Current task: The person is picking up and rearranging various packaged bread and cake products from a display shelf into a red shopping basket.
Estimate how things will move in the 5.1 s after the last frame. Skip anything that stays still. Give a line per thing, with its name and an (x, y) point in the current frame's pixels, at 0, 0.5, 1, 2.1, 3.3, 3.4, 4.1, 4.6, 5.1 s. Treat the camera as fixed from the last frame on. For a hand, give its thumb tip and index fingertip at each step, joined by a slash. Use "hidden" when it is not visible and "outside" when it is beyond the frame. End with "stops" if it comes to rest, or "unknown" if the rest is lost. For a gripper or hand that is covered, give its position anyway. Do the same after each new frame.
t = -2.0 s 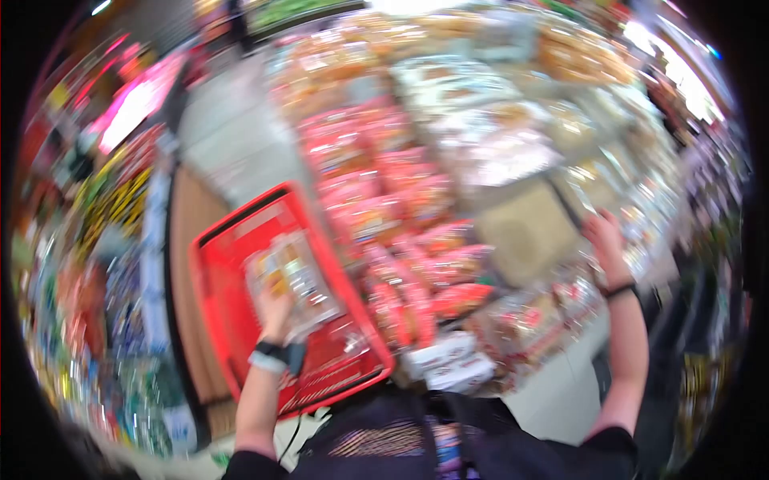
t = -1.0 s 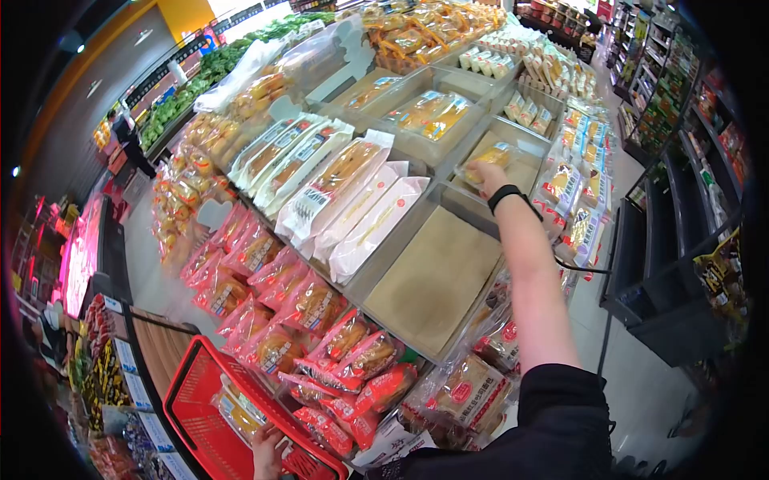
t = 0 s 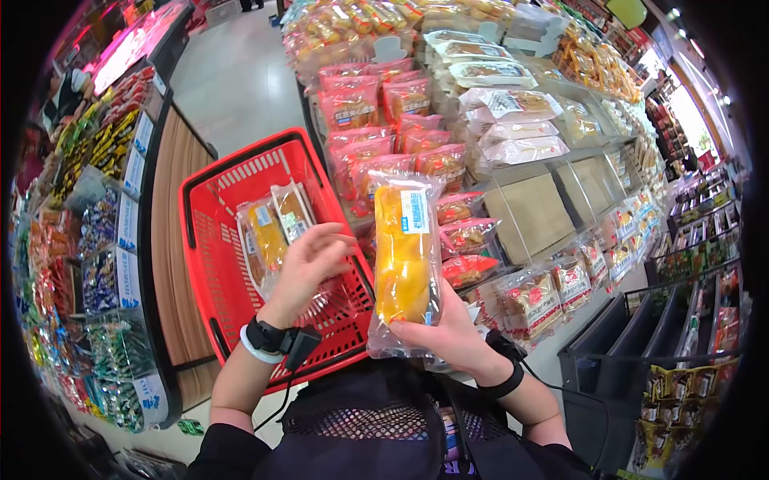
yellow bread in clear wrapper: (402, 262) (397, 277) (408, 284) (408, 278) (325, 242) (302, 237) (287, 226) (284, 227) (295, 226)
left hand: (339, 247)/(339, 225) (377, 328)/(391, 259) (387, 334)/(403, 266) (380, 315)/(396, 257) (317, 242)/(322, 230) (295, 231)/(299, 228) (279, 227)/(290, 221) (294, 230)/(284, 225) (261, 251)/(248, 253)
right hand: (394, 324)/(403, 271) (433, 270)/(437, 239) (451, 276)/(452, 249) (470, 271)/(457, 254) (386, 330)/(390, 291) (388, 334)/(390, 298) (386, 335)/(382, 310) (384, 341)/(379, 319) (386, 344)/(381, 324)

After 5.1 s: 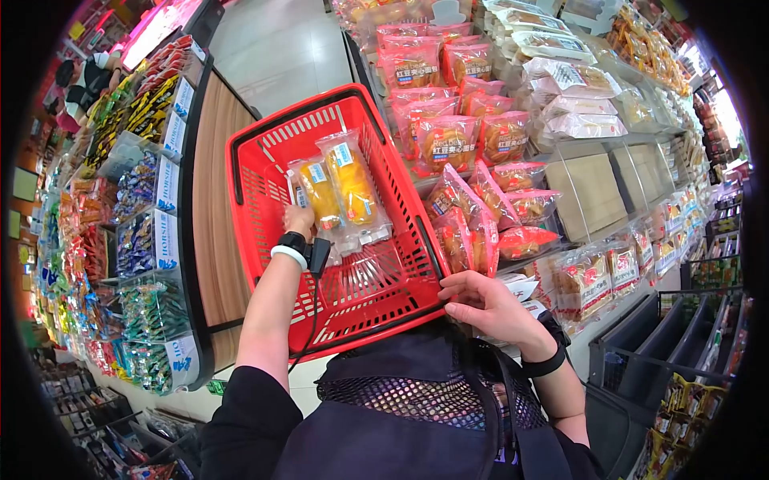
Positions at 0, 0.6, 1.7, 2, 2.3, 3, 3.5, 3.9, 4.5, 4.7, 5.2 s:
long brown bread in white wrapper: (299, 198) (302, 200) (519, 226) (540, 229) (580, 236) (603, 170) (586, 169) (583, 170) (590, 177) (584, 163) (588, 157)
left hand: (312, 207)/(297, 209) (316, 214)/(308, 218) (465, 249)/(464, 237) (488, 260)/(477, 219) (490, 245)/(487, 213) (399, 228)/(398, 209) (387, 220)/(387, 204) (383, 213)/(382, 199) (372, 210)/(372, 197) (349, 190)/(347, 178) (323, 213)/(297, 211)
right hand: (450, 308)/(445, 285) (448, 313)/(444, 293) (479, 279)/(487, 238) (496, 284)/(501, 243) (548, 256)/(543, 236) (606, 168)/(602, 161) (582, 172)/(581, 173) (580, 153)/(591, 172) (594, 171)/(595, 169) (575, 177)/(588, 166) (575, 155)/(575, 158)

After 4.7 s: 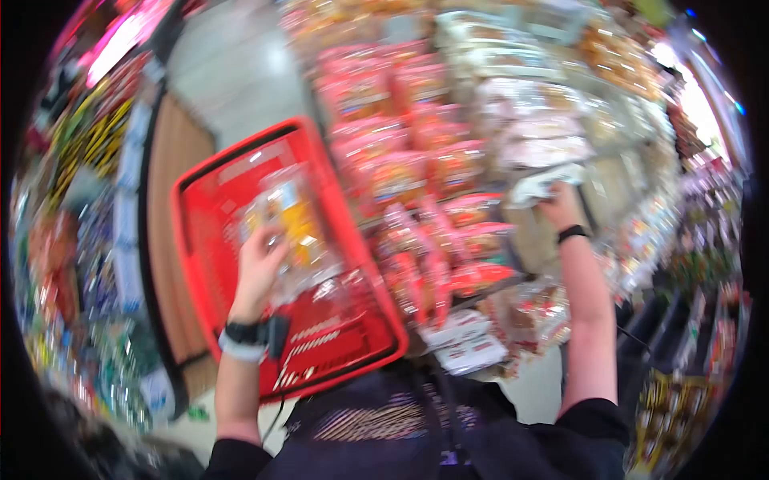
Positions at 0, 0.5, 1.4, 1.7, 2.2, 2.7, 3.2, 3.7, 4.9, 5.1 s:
yellow bread in clear wrapper: (298, 218) (298, 218) (298, 218) (298, 218) (298, 218) (298, 218) (287, 212) (286, 220) (463, 261) (529, 265)
yellow bread in clear wrapper: (258, 223) (257, 235) (442, 226) (455, 257) (501, 263) (634, 200) (609, 175) stops
left hand: (289, 245)/(287, 230) (274, 251)/(249, 248) (422, 295)/(397, 233) (438, 331)/(430, 279) (468, 343)/(475, 296) (289, 224)/(278, 209) (309, 234)/(294, 227) (326, 246)/(314, 230) (447, 304)/(441, 257) (449, 295)/(451, 256)
right hand: (534, 200)/(548, 188) (534, 181)/(533, 183) (427, 251)/(442, 210) (459, 278)/(473, 233) (503, 305)/(507, 274) (634, 197)/(630, 201) (613, 173)/(612, 177) (607, 175)/(606, 178) (454, 331)/(464, 278) (530, 306)/(524, 272)

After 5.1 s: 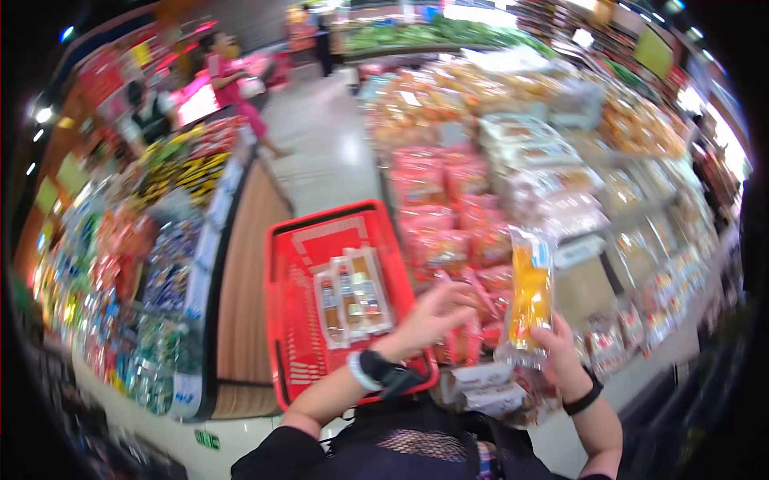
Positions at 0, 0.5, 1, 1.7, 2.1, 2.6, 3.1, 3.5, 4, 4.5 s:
yellow bread in clear wrapper: (529, 294) (663, 250) (647, 257) (648, 256) (638, 250) stops
long brown bread in white wrapper: (369, 289) (369, 289) (369, 289) (369, 289) (369, 289) (372, 288) (354, 281) (412, 293) (501, 310) (574, 305)
left hand: (467, 313)/(472, 288) (384, 300)/(384, 285) (385, 301)/(379, 283) (372, 297)/(367, 283) (379, 295)/(356, 283) (379, 299)/(376, 299) (352, 291)/(354, 281) (399, 335)/(406, 300) (482, 367)/(488, 320) (471, 367)/(480, 319)
right hand: (533, 328)/(530, 306) (646, 256)/(655, 259) (634, 255)/(638, 259) (632, 252)/(641, 255) (577, 294)/(583, 263) (469, 377)/(472, 344) (456, 382)/(457, 357) (429, 349)/(449, 315) (491, 336)/(512, 315) (565, 317)/(574, 305)

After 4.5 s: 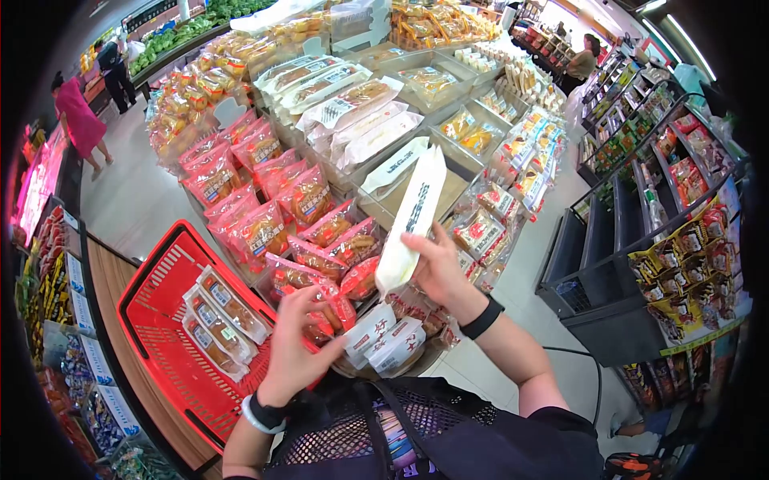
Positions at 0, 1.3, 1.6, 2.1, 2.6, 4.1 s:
long brown bread in white wrapper: (411, 220) (410, 177) stops
long brown bread in white wrapper: (220, 324) (220, 324) (220, 324) (217, 323) (193, 324) (324, 291)
left hand: (337, 340)/(311, 290) (219, 326)/(204, 311) (236, 325)/(229, 325) (219, 331)/(218, 340) (190, 326)/(192, 325) (334, 339)/(314, 300)
right hand: (405, 238)/(415, 217) (402, 173)/(401, 172) (401, 177)/(409, 170) (397, 204)/(409, 191) (363, 259)/(362, 230) (338, 319)/(346, 274)

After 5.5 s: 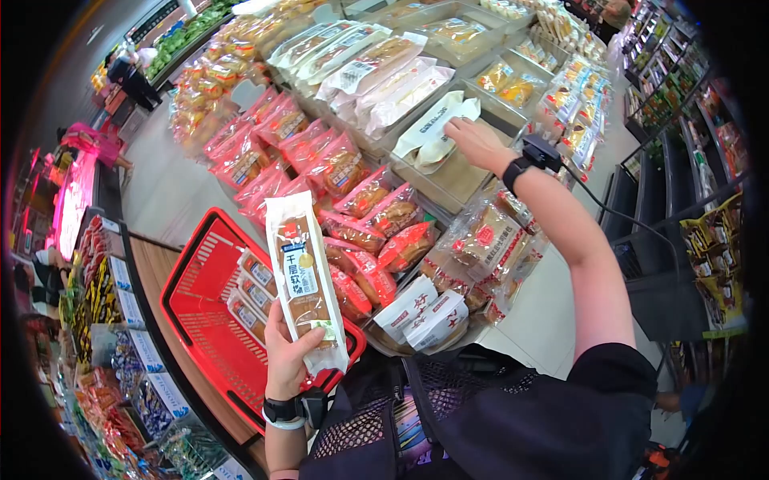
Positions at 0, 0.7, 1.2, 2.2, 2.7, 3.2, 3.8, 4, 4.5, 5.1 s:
long brown bread in white wrapper: (445, 133) (461, 144) (449, 134) (456, 145) (447, 132) stops
long brown bread in white wrapper: (304, 282) (314, 274) (324, 272) (300, 277) (308, 269) (358, 248) (375, 235) (415, 231) (473, 143) (462, 148)
left hand: (324, 329)/(299, 291) (326, 319)/(302, 284) (330, 319)/(308, 285) (314, 321)/(293, 288) (322, 317)/(300, 281) (369, 306)/(347, 257) (384, 302)/(359, 254) (405, 305)/(379, 251) (326, 326)/(303, 295) (249, 317)/(237, 304)
right hand: (460, 144)/(450, 139) (470, 151)/(460, 143) (474, 127)/(473, 123) (463, 125)/(462, 129) (437, 146)/(437, 143) (363, 273)/(367, 233) (378, 275)/(405, 219) (389, 260)/(423, 212) (462, 129)/(464, 130) (451, 141)/(453, 137)

